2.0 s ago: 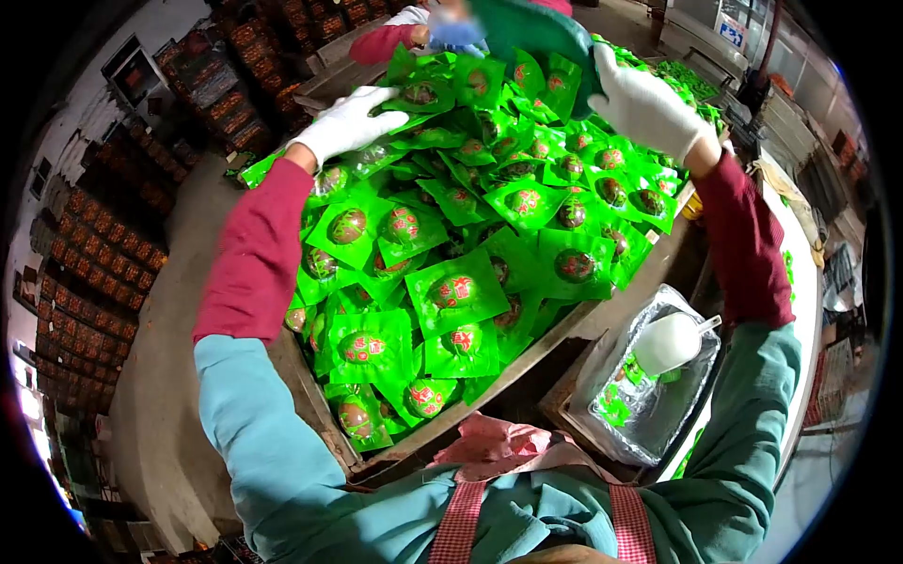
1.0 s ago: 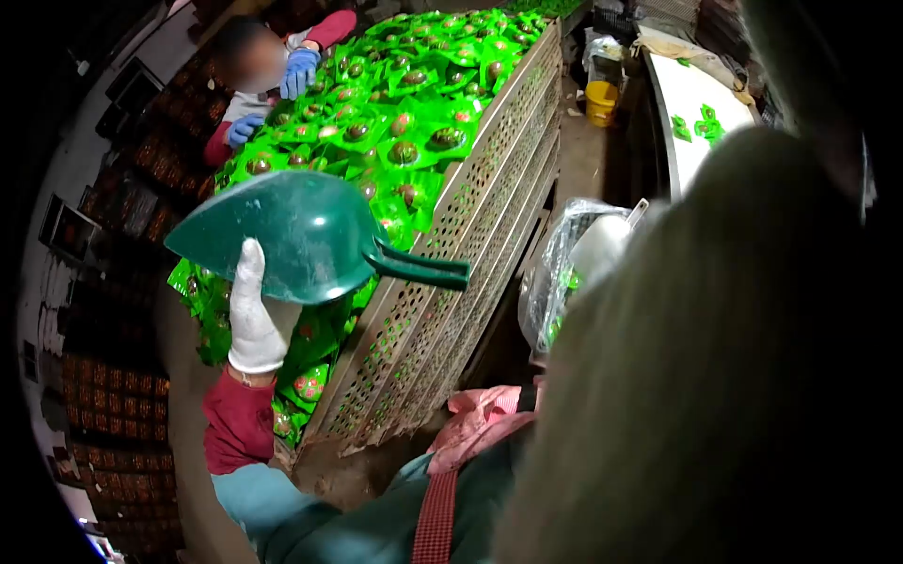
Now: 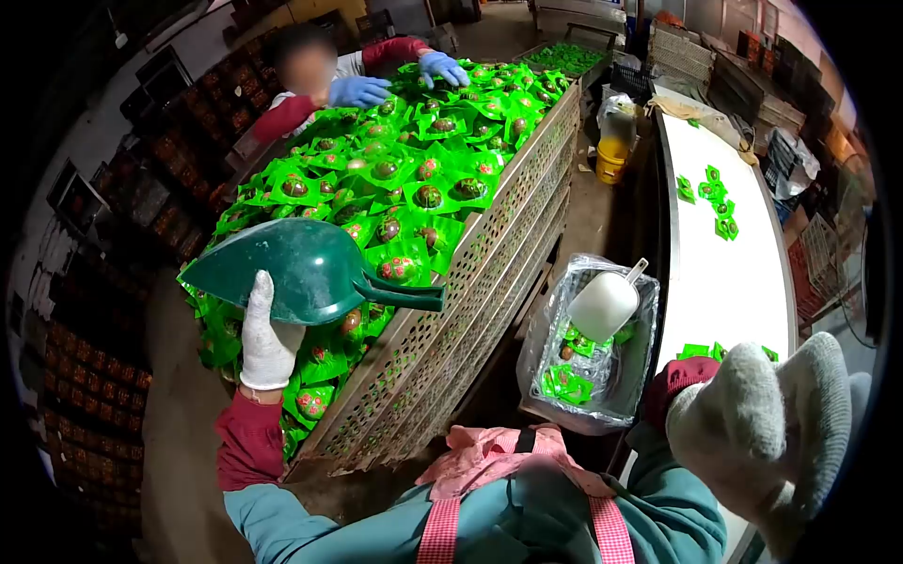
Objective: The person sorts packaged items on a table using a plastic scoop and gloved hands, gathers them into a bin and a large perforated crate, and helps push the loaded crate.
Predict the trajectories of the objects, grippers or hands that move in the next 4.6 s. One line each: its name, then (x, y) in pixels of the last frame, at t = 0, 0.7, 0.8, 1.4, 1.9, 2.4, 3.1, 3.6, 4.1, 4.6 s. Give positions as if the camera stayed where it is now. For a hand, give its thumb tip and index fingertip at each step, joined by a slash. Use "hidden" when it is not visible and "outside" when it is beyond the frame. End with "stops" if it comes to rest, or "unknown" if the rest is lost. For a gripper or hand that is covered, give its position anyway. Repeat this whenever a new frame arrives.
dark green plastic scoop: (289, 268) (294, 274) (293, 274) (298, 277) (351, 256) (628, 227) (709, 452) (722, 479) (779, 394) (725, 386)
left hand: (255, 274)/(279, 250) (266, 274)/(291, 250) (263, 279)/(284, 257) (273, 276)/(297, 251) (343, 263)/(361, 233) (660, 274)/(662, 267) (676, 403)/(686, 391) (685, 356)/(693, 336) (685, 355)/(692, 336) (696, 352)/(700, 332)

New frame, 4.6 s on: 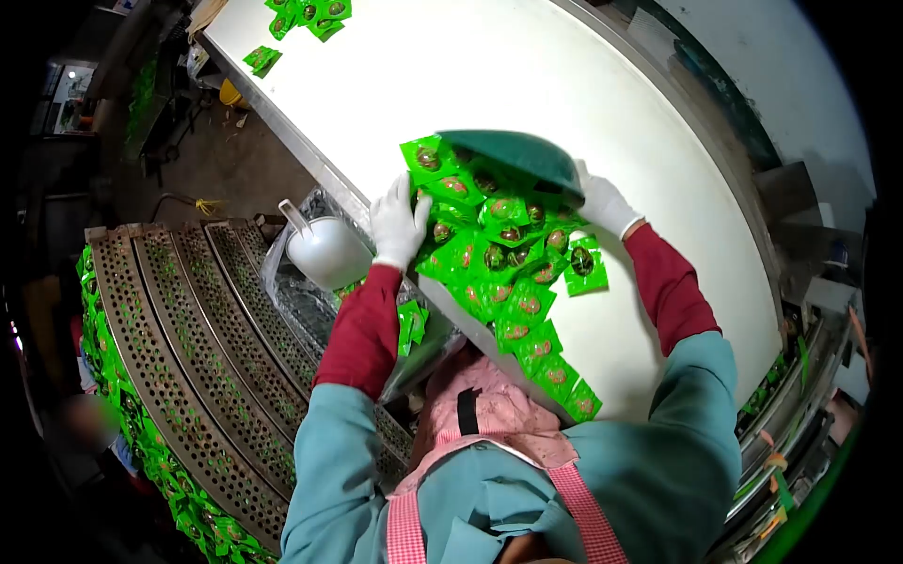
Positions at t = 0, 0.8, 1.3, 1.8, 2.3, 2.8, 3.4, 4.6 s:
dark green plastic scoop: (519, 159) (639, 418) (534, 299) (538, 322) (554, 330) (355, 398) (133, 501) (108, 398)
bunch of green snack packets: (494, 233) (528, 246) (530, 223) (546, 224) (546, 204) (373, 203) (138, 423) hidden
left hand: (427, 200)/(406, 173) (477, 230)/(466, 200) (516, 223)/(502, 191) (558, 261)/(547, 236) (590, 291)/(569, 266) (300, 320)/(293, 288) (114, 469)/(105, 460) (174, 467)/(143, 448)
right hand: (568, 196)/(573, 167) (663, 457)/(662, 471) (545, 322)/(545, 332) (543, 338)/(540, 344) (561, 352)/(555, 367) (380, 413)/(386, 413) (153, 502)/(155, 495) (164, 426)/(157, 404)

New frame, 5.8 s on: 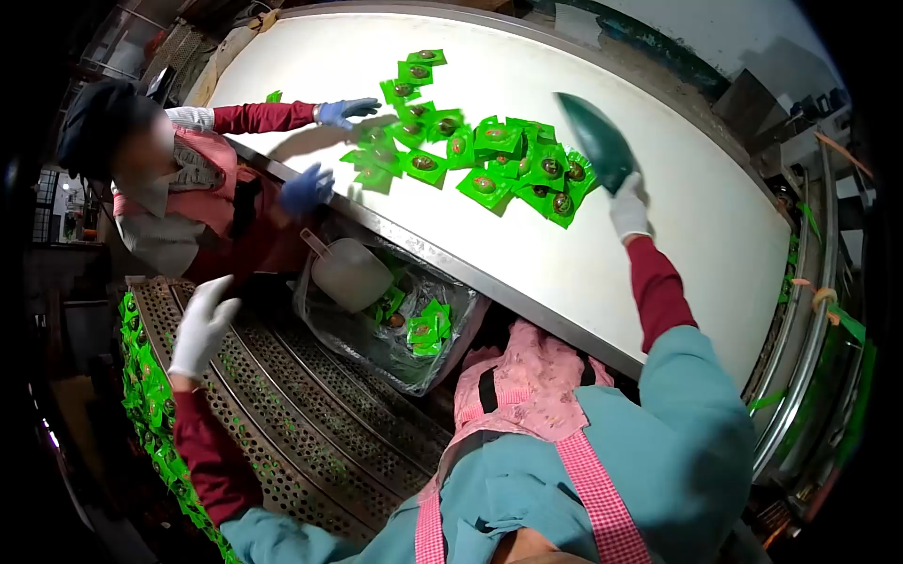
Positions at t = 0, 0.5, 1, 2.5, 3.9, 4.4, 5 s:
dark green plastic scoop: (597, 141) (568, 153) (507, 210) (219, 491) (211, 553) (190, 513) (264, 431)
bunch of green snack packets: (515, 166) (466, 185) (468, 180) (186, 468) outside outside hidden
left hand: (234, 304)/(227, 277) (394, 169)/(374, 154) (452, 156)/(428, 147) (178, 459)/(162, 448) outside outside outside
right hand: (616, 196)/(635, 174) (597, 217)/(609, 221) (532, 218)/(550, 236) (207, 492)/(209, 469) (160, 548)/(154, 531) (201, 497)/(199, 484) (324, 443)/(347, 442)

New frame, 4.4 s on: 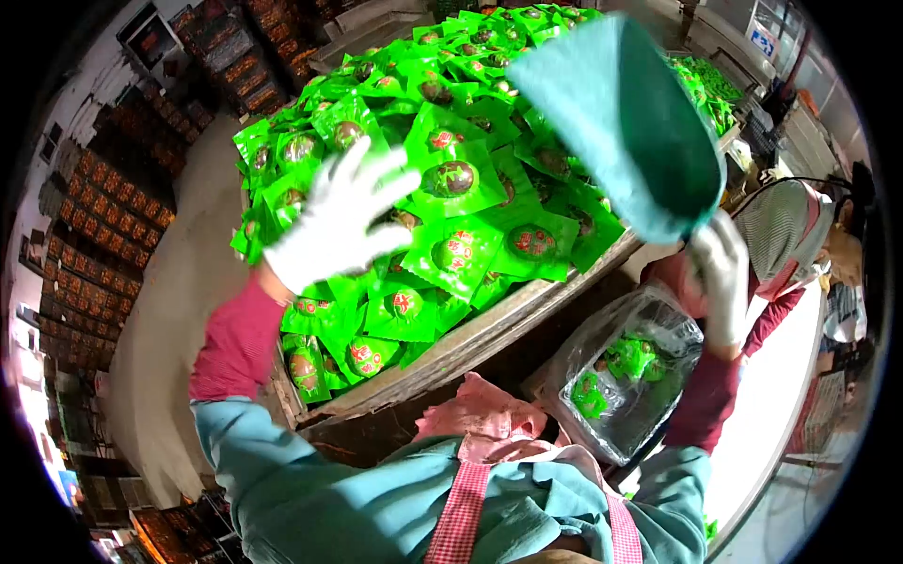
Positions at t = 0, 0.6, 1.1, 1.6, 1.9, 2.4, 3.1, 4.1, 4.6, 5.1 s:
dark green plastic scoop: (632, 127) (675, 311) (673, 394) (654, 440) (635, 485) outside (609, 550) outside outside (682, 545)
bunch of green snack packets: hidden hidden hidden hidden hidden hidden hidden (620, 552) (629, 552) (641, 544)
left hand: (390, 231)/(409, 176) (459, 176)/(503, 145) (686, 325)/(708, 309) (680, 407)/(686, 405) (644, 438)/(645, 433) (575, 500)/(577, 500) (603, 535)/(611, 538) (600, 534)/(611, 535) (602, 531)/(613, 532) (602, 530)/(618, 530)
right hand: (699, 225)/(691, 214) (653, 381)/(640, 399) (641, 453)/(646, 442) (618, 489)/(630, 480) (596, 522)/(608, 525) outside (564, 540)/(564, 549) outside outside (648, 563)/outside

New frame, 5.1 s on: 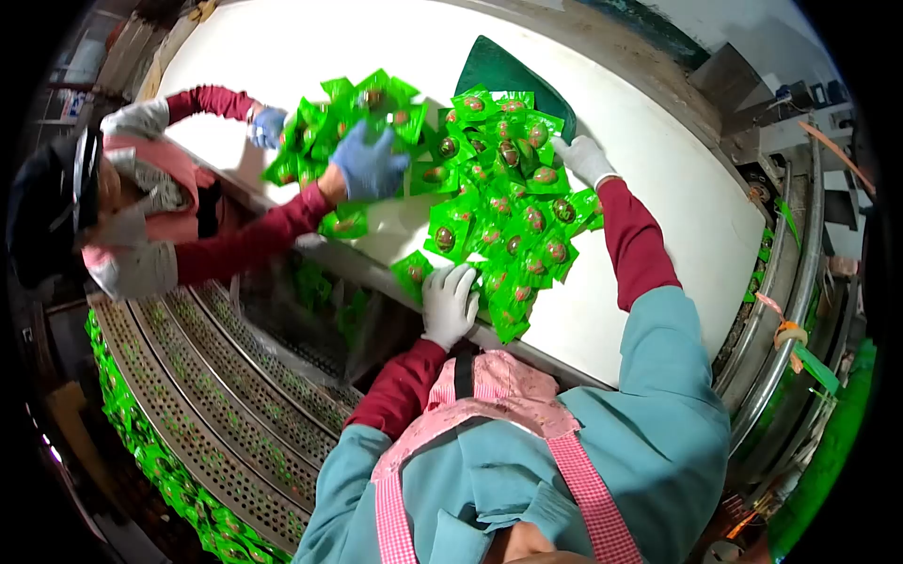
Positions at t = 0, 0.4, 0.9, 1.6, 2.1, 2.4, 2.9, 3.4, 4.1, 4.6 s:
dark green plastic scoop: (511, 85) (458, 197) (637, 316) (456, 240) (440, 242) (447, 248) (364, 289) (169, 473) (171, 552) (120, 464)
bunch of green snack packets: (505, 190) (461, 252) (448, 272) (422, 187) (419, 196) (431, 219) (312, 303) (157, 446) (202, 516) hidden
left hand: (474, 296)/(472, 271) (471, 300)/(467, 275) (394, 252)/(380, 232) (407, 174)/(391, 156) (409, 192)/(395, 177) (428, 211)/(417, 192) (360, 207)/(344, 184) (127, 392)/(119, 377) (207, 548)/(200, 543) (195, 531)/(183, 520)
right hand: (551, 137)/(571, 157) (510, 245)/(527, 233) (666, 365)/(673, 361) (485, 260)/(502, 258) (462, 264)/(470, 257) (463, 280)/(467, 272) (407, 324)/(409, 317) (178, 477)/(190, 475) (179, 528)/(165, 533) (168, 456)/(139, 443)

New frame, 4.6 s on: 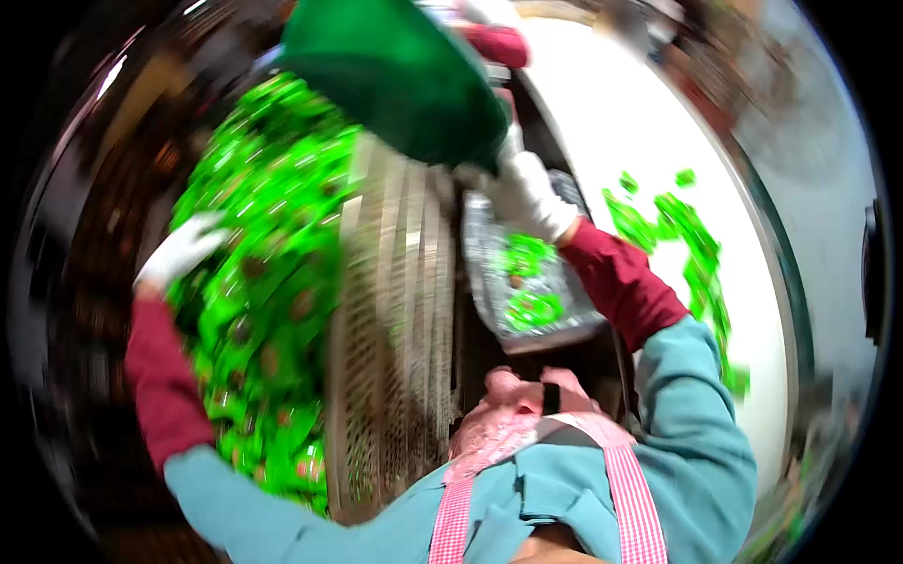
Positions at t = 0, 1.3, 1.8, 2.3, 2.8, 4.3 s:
dark green plastic scoop: (395, 78) (725, 267) (702, 201) (644, 220) (751, 335) (626, 255)
bunch of green snack packets: (684, 247) (684, 247) (664, 221) (653, 251) (646, 262) (605, 219)
left hand: (221, 237)/(219, 217) (641, 232)/(635, 214) (640, 230)/(633, 210) (623, 213)/(616, 195) (637, 200)/(627, 187) (596, 206)/(579, 168)
right hand: (460, 162)/(481, 115) (711, 310)/(719, 316) (708, 246)/(717, 237) (681, 259)/(683, 247) (758, 381)/(754, 395) (649, 281)/(642, 286)

